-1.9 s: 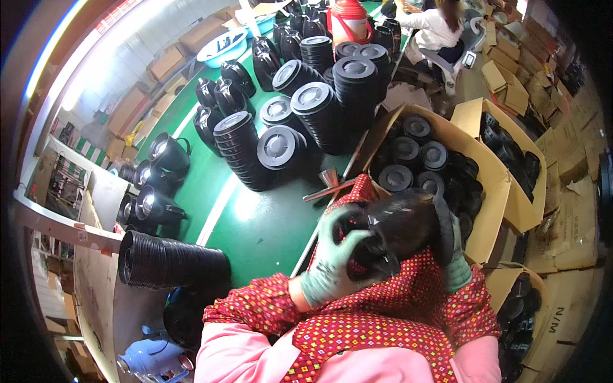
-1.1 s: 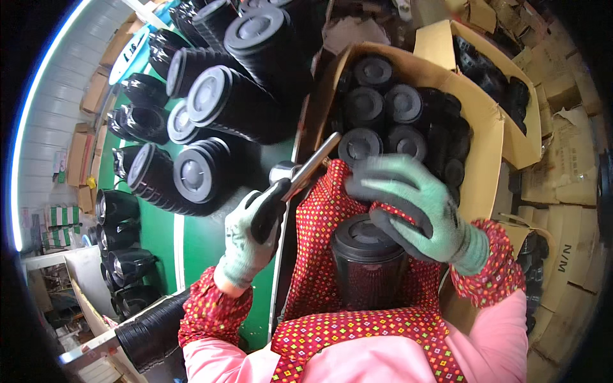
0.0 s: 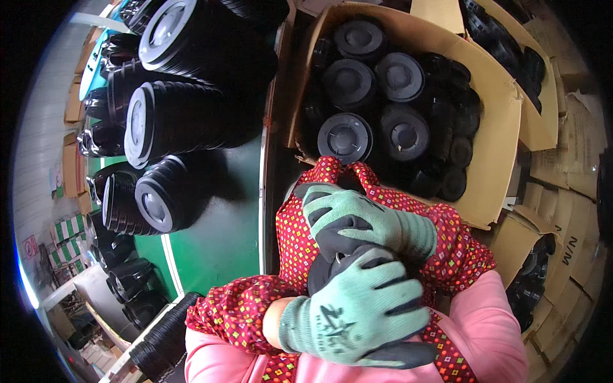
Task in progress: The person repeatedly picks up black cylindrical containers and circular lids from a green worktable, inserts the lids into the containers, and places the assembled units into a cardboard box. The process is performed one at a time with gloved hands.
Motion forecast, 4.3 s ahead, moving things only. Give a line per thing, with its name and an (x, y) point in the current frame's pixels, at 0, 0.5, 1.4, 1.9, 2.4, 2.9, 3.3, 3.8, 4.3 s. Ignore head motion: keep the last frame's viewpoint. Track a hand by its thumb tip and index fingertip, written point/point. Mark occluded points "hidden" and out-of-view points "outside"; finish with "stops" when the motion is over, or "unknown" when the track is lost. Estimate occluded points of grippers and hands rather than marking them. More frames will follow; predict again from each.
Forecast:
black thermos jug: (321, 280) (321, 280) (321, 280) (321, 280) (321, 280) (321, 280) (358, 289) (351, 209) (94, 262)
metal T-handle wrench: (342, 257) (357, 253) (370, 239) (355, 247) (362, 250) (355, 298) (257, 196) (200, 251) (176, 270)
round black lid: (324, 270) (377, 294) (380, 277) (324, 251) (340, 257) (381, 285) (367, 259) (411, 196) hidden
left hand: (409, 353)/(416, 320) (361, 304)/(352, 221) (357, 276)/(369, 250) (436, 276)/(454, 232) (372, 365)/(389, 352) (364, 301)/(408, 263) (275, 196)/(263, 166) (256, 244)/(209, 208) (131, 308)/(114, 295)
right hand: (332, 255)/(315, 239) (366, 272)/(361, 220) (369, 186)/(382, 201) (291, 244)/(303, 245) (358, 241)/(350, 218) (357, 196)/(346, 174) (388, 306)/(373, 243) (444, 207)/(407, 158) (208, 263)/(203, 246)

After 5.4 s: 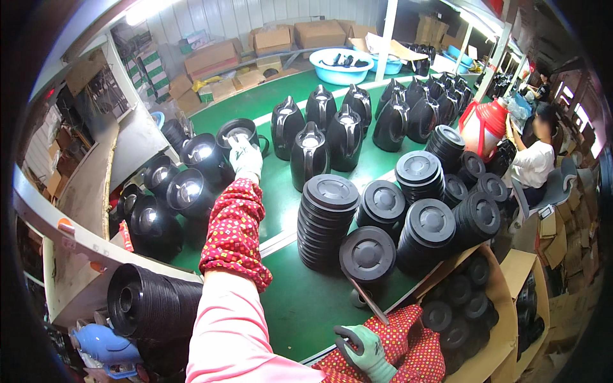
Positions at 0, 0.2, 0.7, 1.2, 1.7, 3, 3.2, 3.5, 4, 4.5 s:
black thermos jug: (239, 142) (245, 144) (264, 260) (383, 357) (344, 346) outside (380, 372) outside outside outside
round black lid: (367, 254) (367, 254) (367, 254) (432, 355) (393, 330) outside outside outside outside outside
left hand: (256, 146)/(239, 135) (256, 146)/(238, 138) (273, 296)/(267, 283) (316, 330)/(322, 303) (349, 349)/(364, 325) (392, 374)/(406, 358) (397, 378)/(410, 366) (387, 375)/(397, 367) (364, 379)/(370, 355) (361, 372)/(372, 353)
right hand: (335, 342)/(337, 329) (336, 339)/(339, 328) (331, 321)/(365, 262) (430, 374)/(426, 334) (367, 351)/(350, 316) outside outside/(474, 378) outside outside/(439, 366) outside/(436, 372)

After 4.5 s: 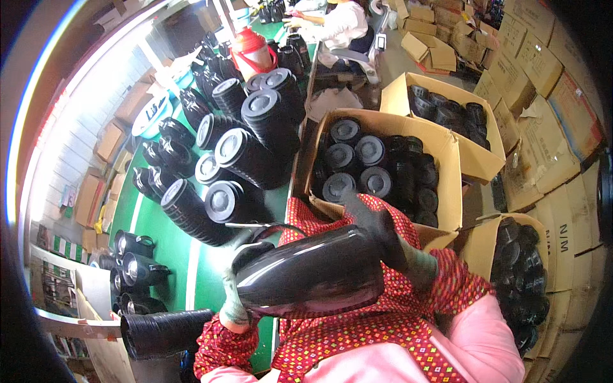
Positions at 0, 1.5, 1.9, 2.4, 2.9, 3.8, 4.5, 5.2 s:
black thermos jug: (311, 273) (368, 243) (361, 270) (351, 224) stops
metal T-handle wrench: (255, 228) (255, 228) (259, 233) (314, 212) (343, 201) (350, 207) (351, 217) (378, 198)
round black lid: (375, 251) (374, 198) (356, 234) (345, 215) (331, 209) (353, 216) (345, 224) (339, 219)
left hand: (254, 262)/(265, 247) (319, 288)/(322, 255) (248, 238)/(249, 228) (304, 223)/(300, 191) (393, 222)/(395, 200) (292, 191)/(315, 209) (342, 204)/(345, 194) (371, 213)/(378, 194)
right hand: (363, 256)/(337, 217) (365, 201)/(351, 204) (345, 224)/(347, 226) (315, 194)/(303, 183) (344, 191)/(329, 189) (365, 228)/(357, 203) (367, 223)/(359, 192) (317, 198)/(312, 214)

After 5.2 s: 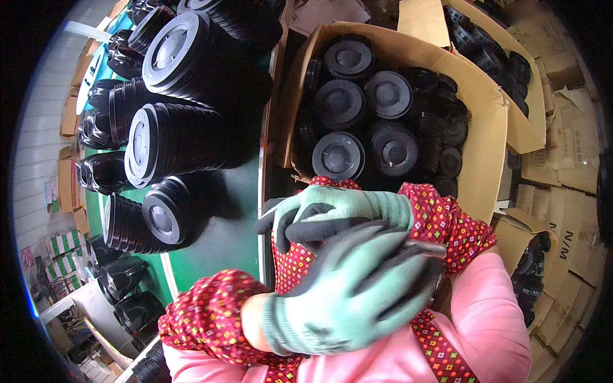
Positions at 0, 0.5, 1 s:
metal T-handle wrench: (407, 247) (349, 242) (368, 266)
round black lid: (336, 271) (330, 260) (352, 266)
left hand: (392, 294)/(414, 270) (419, 341)/(427, 301) (294, 377)/(317, 344)
right hand: (299, 239)/(292, 252) (329, 256)/(311, 244) (384, 252)/(380, 230)

